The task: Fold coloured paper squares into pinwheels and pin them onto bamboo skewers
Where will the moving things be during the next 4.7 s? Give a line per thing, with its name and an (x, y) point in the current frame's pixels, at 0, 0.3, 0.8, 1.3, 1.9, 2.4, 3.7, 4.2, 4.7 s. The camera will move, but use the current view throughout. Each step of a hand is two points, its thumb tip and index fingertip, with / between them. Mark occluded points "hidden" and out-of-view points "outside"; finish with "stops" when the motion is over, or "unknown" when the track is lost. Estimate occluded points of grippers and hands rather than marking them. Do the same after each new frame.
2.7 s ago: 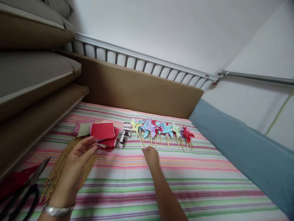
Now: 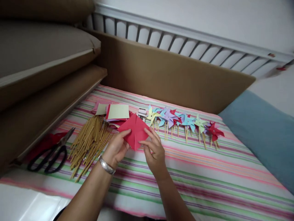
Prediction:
red paper square (pinwheel head): (135, 131) (145, 128) (143, 128) (147, 132) (146, 133) (148, 135) (138, 133) (134, 135) (137, 137)
left hand: (133, 130)/(134, 125) (139, 128)/(141, 124) (139, 130)/(140, 126) (144, 135)/(144, 134) (143, 134)/(142, 132) (145, 136)/(146, 133) (137, 133)/(135, 132) (134, 134)/(134, 133) (137, 137)/(137, 136)
right hand: (146, 144)/(138, 143) (148, 142)/(143, 139) (142, 143)/(139, 142) (145, 140)/(144, 140) (145, 140)/(143, 140) (147, 139)/(146, 141) (148, 140)/(146, 133) (143, 145)/(139, 144) (143, 147)/(138, 145)

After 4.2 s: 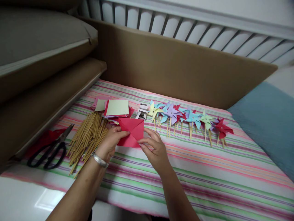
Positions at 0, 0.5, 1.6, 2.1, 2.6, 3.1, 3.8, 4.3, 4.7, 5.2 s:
red paper square (pinwheel head): (130, 133) (134, 135) (137, 138) (137, 137) (144, 154) (148, 147) (138, 136) (128, 130) (131, 132) (137, 137)
left hand: (132, 132)/(132, 130) (135, 135)/(136, 134) (140, 139)/(139, 138) (139, 138)/(138, 138) (143, 157)/(140, 159) (143, 142)/(141, 134) (140, 135)/(138, 133) (128, 130)/(127, 127) (132, 131)/(130, 129) (139, 138)/(139, 136)
right hand: (141, 143)/(137, 142) (142, 145)/(137, 142) (140, 141)/(142, 145) (142, 139)/(143, 140) (147, 156)/(142, 148) (148, 146)/(148, 136) (148, 135)/(151, 126) (141, 144)/(133, 141) (139, 144)/(135, 144) (140, 140)/(139, 140)

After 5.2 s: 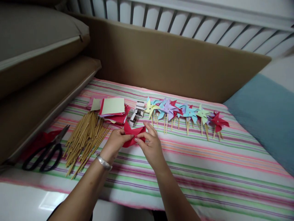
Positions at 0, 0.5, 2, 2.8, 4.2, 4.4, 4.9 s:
red paper square (pinwheel head): (134, 135) (134, 136) (141, 136) (120, 127) (126, 131) (130, 133) (132, 134)
left hand: (136, 135)/(135, 134) (136, 136)/(135, 136) (143, 137)/(143, 134) (121, 125)/(119, 124) (129, 131)/(128, 130) (134, 134)/(133, 132) (136, 136)/(135, 134)
right hand: (136, 138)/(136, 138) (137, 138)/(137, 139) (142, 134)/(148, 133) (132, 142)/(128, 133) (134, 140)/(130, 141) (135, 138)/(133, 139) (137, 137)/(136, 138)

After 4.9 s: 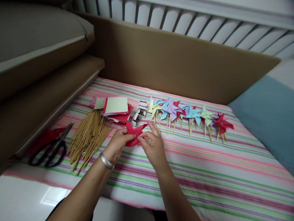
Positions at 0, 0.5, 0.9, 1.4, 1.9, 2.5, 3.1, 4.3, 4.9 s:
red paper square (pinwheel head): (135, 134) (137, 136) (127, 130) (115, 129) (121, 133) (105, 124) (113, 125) (145, 131) (142, 132)
small metal pin: hidden hidden hidden hidden hidden hidden (137, 148) (147, 135) (144, 134)
left hand: (139, 135)/(138, 133) (141, 136)/(141, 133) (129, 130)/(128, 127) (116, 128)/(118, 124) (122, 134)/(124, 130) (106, 124)/(109, 118) (116, 126)/(117, 121) (148, 132)/(146, 130) (146, 133)/(145, 131)
right hand: (140, 137)/(139, 138) (142, 137)/(140, 138) (147, 132)/(144, 132) (133, 120)/(135, 120) (132, 120)/(134, 118) (135, 143)/(137, 147) (137, 149)/(133, 148) (150, 136)/(147, 135) (147, 135)/(145, 135)

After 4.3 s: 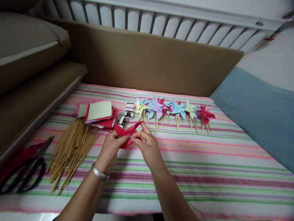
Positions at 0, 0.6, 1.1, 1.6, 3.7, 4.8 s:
red paper square (pinwheel head): (128, 134) (125, 136) (125, 137) (126, 139) (114, 148) (134, 143)
left hand: (131, 135)/(130, 133) (128, 136)/(128, 134) (128, 138)/(128, 136) (128, 140)/(127, 138) (114, 149)/(115, 149) (128, 139)/(130, 139)
right hand: (133, 138)/(131, 137) (130, 138)/(129, 138) (129, 139)/(129, 139) (127, 139)/(128, 139) (122, 139)/(124, 136) (134, 140)/(134, 138)

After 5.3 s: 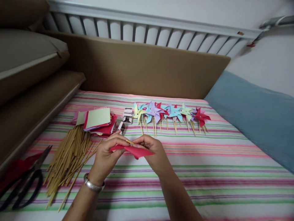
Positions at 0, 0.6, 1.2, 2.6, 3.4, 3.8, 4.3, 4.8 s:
red paper square (pinwheel head): (134, 150) (133, 150) (132, 150) (126, 143) (121, 131) (155, 114) (146, 114) (143, 115)
bamboo skewer: (132, 144) (132, 144) (132, 144) hidden (138, 138) (157, 128) (147, 127) (144, 129)
left hand: (128, 146)/(130, 146) (128, 146)/(130, 147) (128, 146)/(129, 147) (125, 143)/(121, 132) (116, 134)/(109, 122) (113, 132)/(109, 124) (104, 131)/(100, 124) (99, 131)/(96, 124)
right hand: (133, 145)/(133, 145) (132, 145)/(133, 144) (134, 146)/(131, 145) (134, 145)/(126, 144) (142, 140)/(140, 141) (159, 131)/(157, 133) (148, 130)/(147, 131) (144, 130)/(143, 130)

